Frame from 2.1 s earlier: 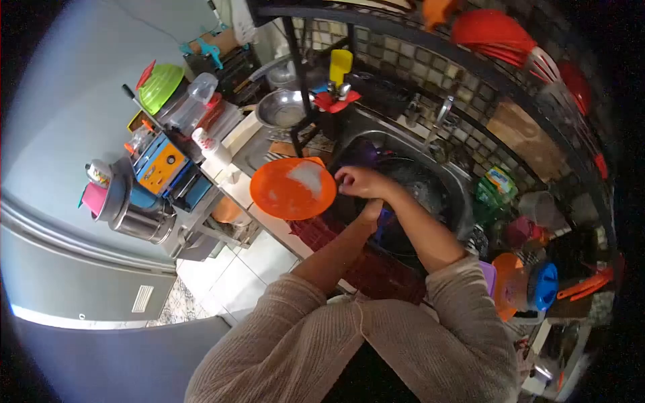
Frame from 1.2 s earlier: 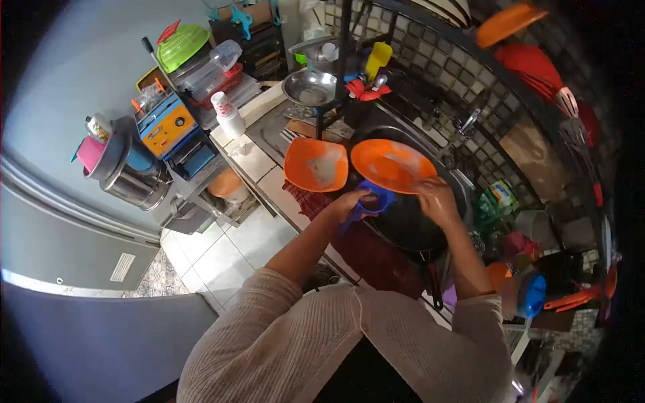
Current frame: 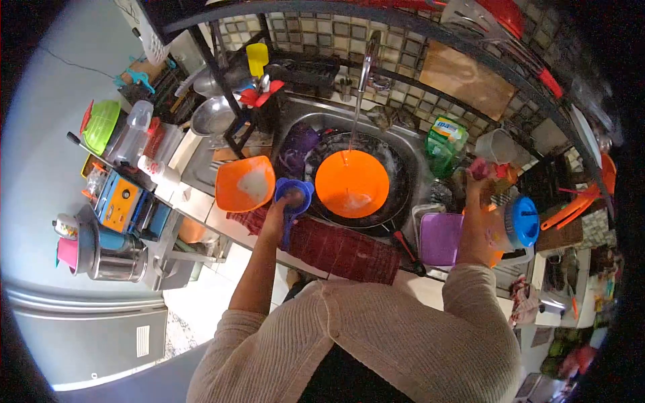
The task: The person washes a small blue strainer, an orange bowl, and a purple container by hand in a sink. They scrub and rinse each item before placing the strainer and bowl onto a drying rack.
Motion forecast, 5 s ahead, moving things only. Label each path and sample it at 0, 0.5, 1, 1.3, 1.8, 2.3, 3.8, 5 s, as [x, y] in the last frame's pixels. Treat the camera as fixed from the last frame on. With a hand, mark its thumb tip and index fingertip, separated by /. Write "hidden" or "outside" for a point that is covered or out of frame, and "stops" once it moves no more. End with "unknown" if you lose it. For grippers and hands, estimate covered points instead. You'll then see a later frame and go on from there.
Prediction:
small blue strainer: [293, 195] [291, 195] [294, 194] [315, 176] [353, 155] [363, 130] [340, 128] [326, 135]
pink sponge: [480, 168] [446, 158] [369, 134] [317, 123] [348, 123] [382, 118] [365, 128] [339, 116]
left hand: [286, 196]/[292, 195] [289, 197]/[290, 194] [292, 203]/[288, 187] [299, 169]/[313, 173] [344, 134]/[365, 144] [373, 121]/[369, 120] [332, 122]/[335, 127] [314, 125]/[336, 127]
right hand: [476, 169]/[488, 165] [444, 162]/[454, 151] [318, 127]/[330, 126] [312, 122]/[322, 129] [344, 115]/[341, 117] [375, 117]/[380, 110] [362, 132]/[368, 123] [334, 109]/[340, 107]

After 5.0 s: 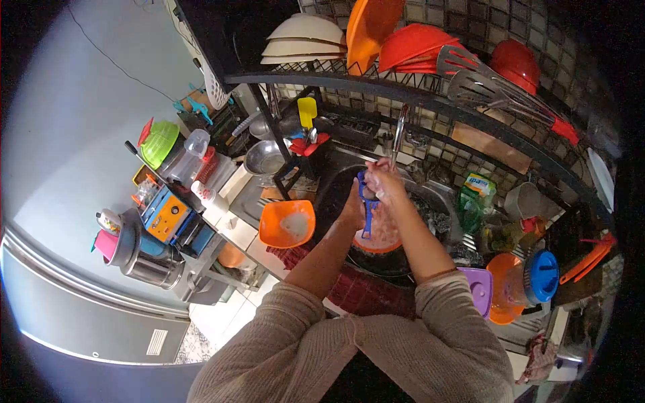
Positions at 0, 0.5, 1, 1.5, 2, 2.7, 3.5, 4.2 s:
small blue strainer: [364, 188] [383, 197] [401, 173] [385, 177] [377, 198] [396, 206] [395, 194] [382, 180]
pink sponge: [376, 171] [416, 195] [453, 219] [492, 237] stops
left hand: [354, 178]/[373, 181] [370, 179]/[389, 190] [405, 183]/[393, 164] [390, 183]/[387, 191] [388, 206]/[384, 186] [407, 176]/[409, 180] [389, 177]/[399, 187] [361, 173]/[372, 178]
right hand: [371, 166]/[377, 164] [386, 155]/[388, 173] [457, 231]/[456, 207] [453, 221]/[456, 205] [381, 159]/[379, 151] [382, 170]/[374, 171] [382, 162]/[384, 161] [380, 176]/[377, 180]

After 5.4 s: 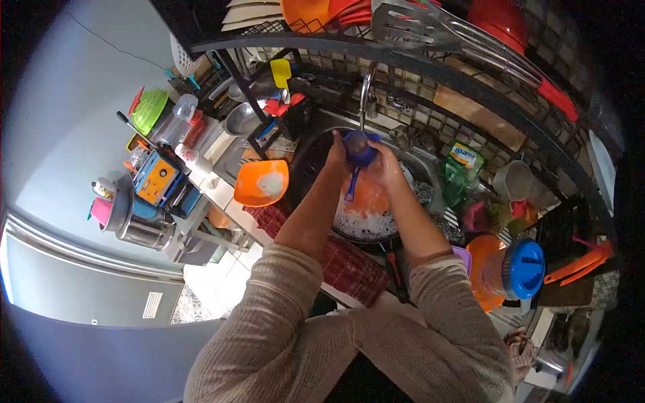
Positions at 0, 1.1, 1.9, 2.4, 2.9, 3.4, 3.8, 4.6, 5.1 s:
small blue strainer: [359, 148] [352, 150] [367, 149] [348, 147] [360, 153] [348, 149] [337, 147] [378, 159] [395, 179]
left hand: [334, 128]/[357, 131] [339, 135]/[351, 139] [362, 144]/[367, 141] [342, 150]/[349, 151] [354, 137]/[364, 143] [333, 139]/[343, 135] [317, 142]/[329, 138] [392, 144]/[389, 141] [402, 177]/[397, 169]
right hand: [370, 141]/[362, 138] [350, 125]/[348, 124] [380, 163]/[390, 163] [365, 165]/[368, 161] [378, 176]/[378, 160] [368, 136]/[365, 126] [329, 119]/[336, 124] [361, 143]/[362, 132] [290, 201]/[297, 206]

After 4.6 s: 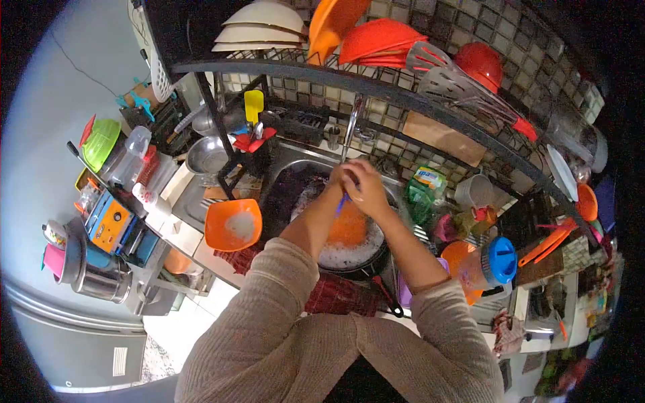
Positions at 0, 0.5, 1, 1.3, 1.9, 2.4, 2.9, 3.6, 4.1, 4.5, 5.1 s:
small blue strainer: [348, 189] [370, 207] [372, 204] [347, 199] [365, 199] [364, 200] [366, 203] [329, 165] [328, 177] [327, 155] [339, 181]
left hand: [361, 174]/[357, 171] [378, 204]/[371, 198] [381, 200]/[373, 194] [359, 185]/[351, 182] [374, 195]/[367, 190] [376, 193]/[369, 191] [375, 198]/[367, 194] [321, 165]/[329, 168] [312, 168]/[321, 169] [294, 192]/[305, 190] [322, 168]/[341, 171]
right hand: [348, 178]/[348, 167] [280, 242]/[284, 246] [287, 237]/[292, 235] [319, 180]/[323, 171] [287, 229]/[296, 219] [282, 231]/[294, 225] [279, 239]/[291, 238] [302, 219]/[292, 212] [344, 194]/[347, 173] [325, 176]/[330, 174] [346, 189]/[346, 205]

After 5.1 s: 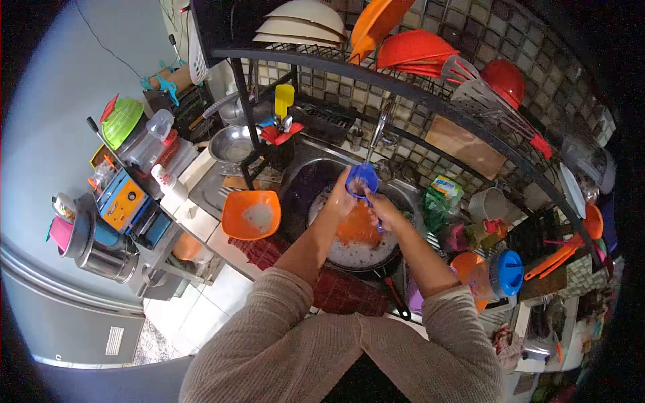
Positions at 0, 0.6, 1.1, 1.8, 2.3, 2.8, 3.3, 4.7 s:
small blue strainer: [362, 181] [357, 168] [349, 168] [356, 174] [341, 181] [362, 182] [339, 184] [356, 169]
left hand: [346, 167]/[364, 172] [326, 190]/[333, 201] [317, 204]/[321, 216] [344, 186]/[352, 185] [313, 197]/[320, 191] [341, 189]/[353, 188] [319, 194]/[327, 189] [341, 179]/[367, 181]
right hand: [367, 189]/[366, 205] [358, 178]/[354, 179] [359, 160]/[350, 173] [376, 159]/[357, 168] [351, 199]/[341, 165] [362, 191]/[374, 166] [349, 174]/[347, 195] [356, 179]/[354, 180]

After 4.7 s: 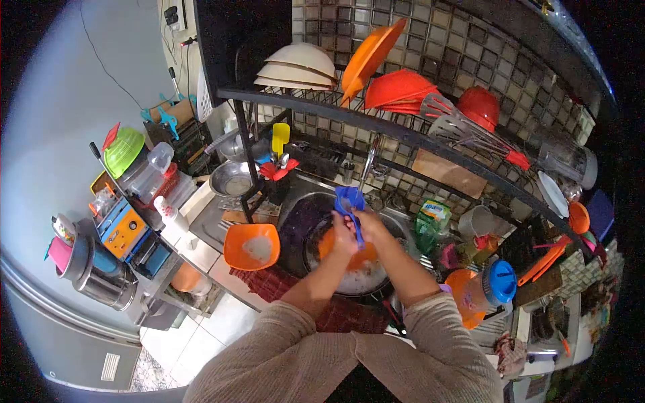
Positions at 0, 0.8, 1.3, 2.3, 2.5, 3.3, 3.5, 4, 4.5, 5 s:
small blue strainer: [349, 200] [336, 192] [343, 199] [337, 205] [340, 186] [409, 261] [449, 253] [567, 163] [519, 140] [512, 140]
left hand: [335, 210]/[359, 211] [388, 250]/[411, 267] [351, 237]/[366, 242] [327, 224]/[331, 239] [320, 228]/[324, 242] [342, 263]/[338, 260] [355, 271]/[354, 266] [363, 289]/[362, 284] [340, 286]/[338, 281] [240, 273]/[246, 272]
right hand: [350, 210]/[347, 210] [340, 207]/[344, 187] [348, 213]/[348, 201] [351, 199]/[356, 207] [353, 189]/[351, 204] [431, 266]/[429, 262] [484, 267]/[477, 259] [583, 195]/[583, 182] [525, 154]/[525, 145] [344, 251]/[339, 248]

